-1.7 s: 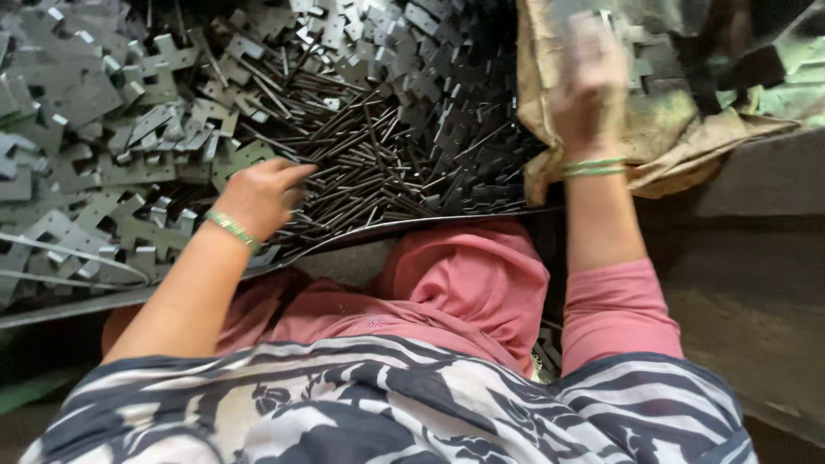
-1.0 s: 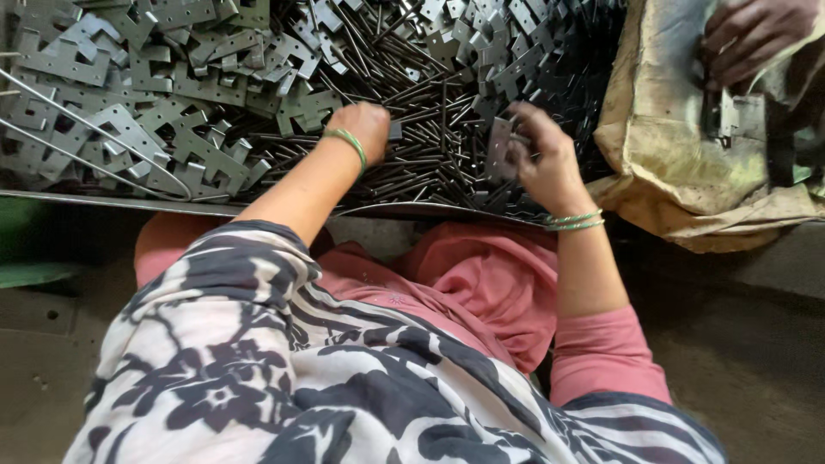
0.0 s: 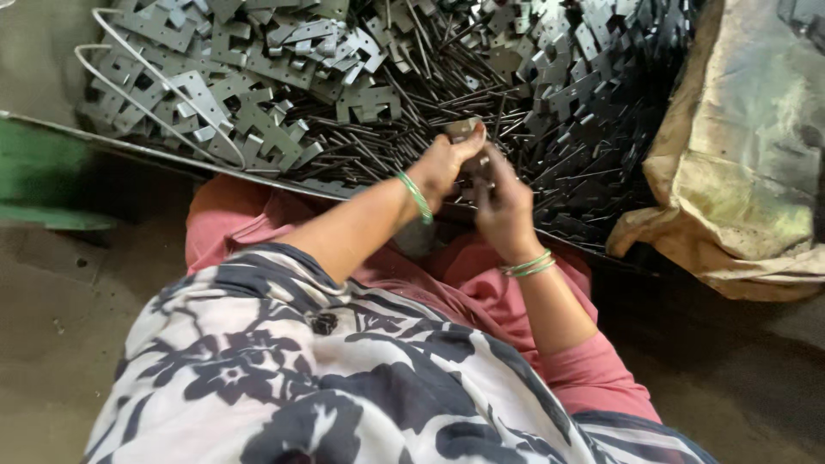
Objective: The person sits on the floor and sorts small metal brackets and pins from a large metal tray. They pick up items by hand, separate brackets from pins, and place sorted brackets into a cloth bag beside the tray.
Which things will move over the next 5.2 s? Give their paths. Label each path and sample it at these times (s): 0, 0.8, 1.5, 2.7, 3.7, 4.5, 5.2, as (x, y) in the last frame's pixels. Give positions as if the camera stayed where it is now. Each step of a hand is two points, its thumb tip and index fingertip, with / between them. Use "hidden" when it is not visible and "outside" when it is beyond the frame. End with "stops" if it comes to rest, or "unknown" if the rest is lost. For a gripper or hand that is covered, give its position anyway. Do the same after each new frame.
notched steel hinge leaf: (462, 133) (792, 96) (809, 120) hidden hidden hidden hidden
dark steel hinge leaf: (478, 169) (791, 98) (815, 123) hidden hidden hidden hidden
notched steel hinge leaf: hidden (410, 116) (414, 51) outside (794, 128) stops
dark steel hinge leaf: hidden hidden (583, 136) outside (798, 132) hidden hidden
notched steel hinge leaf: hidden hidden hidden (361, 80) (394, 108) (430, 144) outside
dark steel hinge leaf: hidden hidden hidden hidden (550, 80) (498, 121) outside
left hand: (473, 127)/(480, 141) (407, 107)/(404, 104) (420, 88)/(416, 65) (356, 111)/(355, 108) (379, 113)/(380, 109) (436, 110)/(462, 109) (299, 143)/(271, 95)
right hand: (481, 180)/(487, 144) (760, 123)/(766, 87) (572, 140)/(573, 132) (761, 117)/(802, 79) (546, 91)/(559, 93) (497, 127)/(515, 61) outside

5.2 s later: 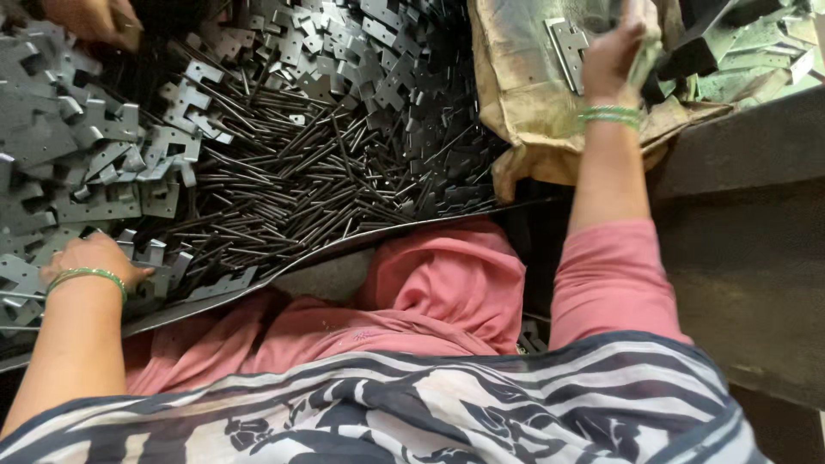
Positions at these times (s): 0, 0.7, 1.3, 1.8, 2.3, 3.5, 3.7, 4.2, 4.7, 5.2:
notched steel hinge leaf: (644, 54) (576, 45) (576, 45) (576, 45) hidden hidden hidden hidden hidden hidden
dark steel hinge leaf: (644, 54) (578, 47) (578, 47) (578, 47) hidden hidden hidden hidden hidden hidden
notched steel hinge leaf: hidden (133, 282) (153, 179) (320, 180) (281, 206) (537, 41) (617, 48) (585, 42) hidden hidden
dark steel hinge leaf: hidden hidden (340, 187) (369, 194) (362, 163) (534, 43) (617, 48) (587, 44) hidden hidden
notched steel hinge leaf: hidden hidden hidden hidden hidden (243, 234) (268, 230) (246, 183) (298, 200) (254, 211)
dark steel hinge leaf: hidden hidden hidden hidden hidden (384, 203) (384, 203) (384, 205) (414, 144) (362, 179)
left hand: (156, 272)/(97, 242) (114, 289)/(103, 273) (131, 154)/(142, 141) (308, 186)/(310, 172) (269, 167)/(292, 161) (251, 250)/(233, 218) (271, 225)/(262, 207) (272, 194)/(253, 180) (279, 208)/(286, 196) (250, 179)/(272, 168)
right hand: (605, 29)/outside (400, 93)/(423, 65) (351, 187)/(329, 162) (380, 176)/(381, 158) (365, 184)/(361, 129) (522, 55)/(529, 19) (584, 32)/(583, 9) (401, 202)/(388, 179) (429, 153)/(429, 138) (371, 195)/(362, 189)

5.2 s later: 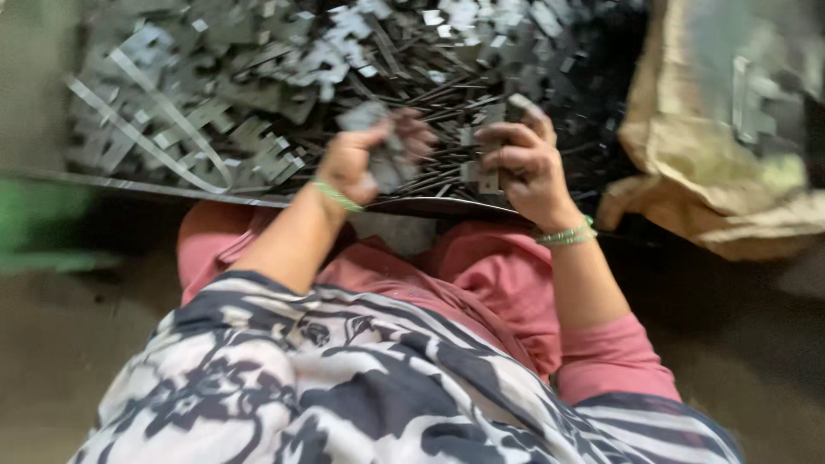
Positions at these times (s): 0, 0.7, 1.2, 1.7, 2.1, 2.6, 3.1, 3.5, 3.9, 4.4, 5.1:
notched steel hinge leaf: (380, 144) (466, 142) (775, 77) (791, 105) hidden hidden hidden hidden hidden hidden hidden
dark steel hinge leaf: (490, 152) (466, 144) (776, 77) (792, 108) hidden hidden hidden hidden hidden hidden hidden
notched steel hinge leaf: hidden hidden (277, 145) (407, 147) (372, 98) (459, 125) (374, 82) (438, 136) (735, 59) (761, 90) hidden
dark steel hinge leaf: hidden hidden hidden hidden hidden (544, 140) (525, 156) (442, 141) (735, 59) (762, 93) hidden
notched steel hinge leaf: hidden hidden hidden hidden (410, 157) (410, 157) (410, 157) (422, 159) (433, 160) (427, 165) (368, 108)
left hand: (388, 115)/(410, 112) (284, 149)/(249, 115) (284, 169)/(265, 118) (405, 162)/(402, 127) (384, 118)/(384, 94) (460, 139)/(448, 114) (402, 87)/(405, 89) (415, 103)/(461, 125) (441, 163)/(426, 122) (419, 174)/(399, 120) (349, 64)/(372, 71)
right hand: (490, 171)/(484, 162) (488, 159)/(481, 124) (772, 92)/(798, 59) (623, 100)/(622, 91) (533, 133)/(540, 115) (557, 135)/(573, 126) (534, 150)/(534, 130) (444, 169)/(448, 122) (693, 102)/(722, 59) (567, 120)/(557, 95) (526, 130)/(512, 120)

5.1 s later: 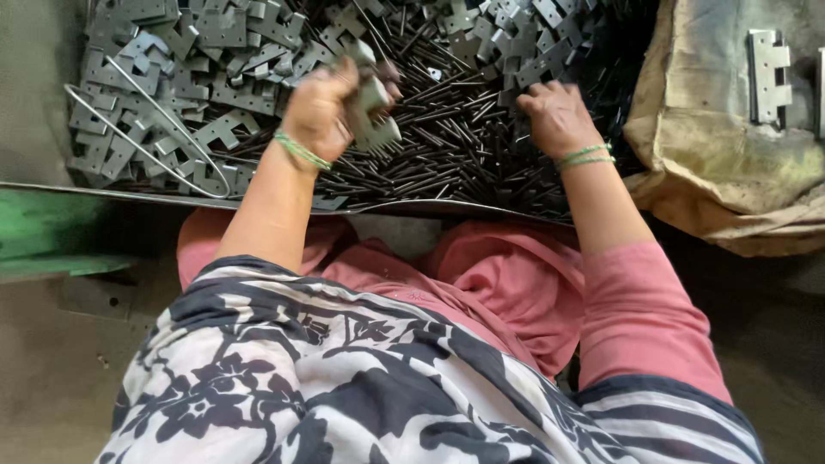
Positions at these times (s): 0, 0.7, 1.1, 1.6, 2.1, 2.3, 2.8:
notched steel hinge leaf: (370, 103) (334, 77) (337, 80) (371, 115) (434, 151) (484, 141) (779, 0)
dark steel hinge leaf: hidden hidden (499, 156) (532, 156) (430, 153) (478, 142) (759, 1)
left hand: (351, 58)/(374, 64) (339, 95)/(335, 33) (356, 102)/(367, 92) (384, 129)/(385, 120) (395, 104)/(455, 131) (410, 133)/(434, 130) (327, 140)/(310, 115)
right hand: (537, 119)/(523, 108) (532, 165)/(518, 147) (521, 161)/(519, 145) (544, 142)/(543, 129) (437, 190)/(441, 136) (496, 148)/(498, 107) (735, 18)/outside

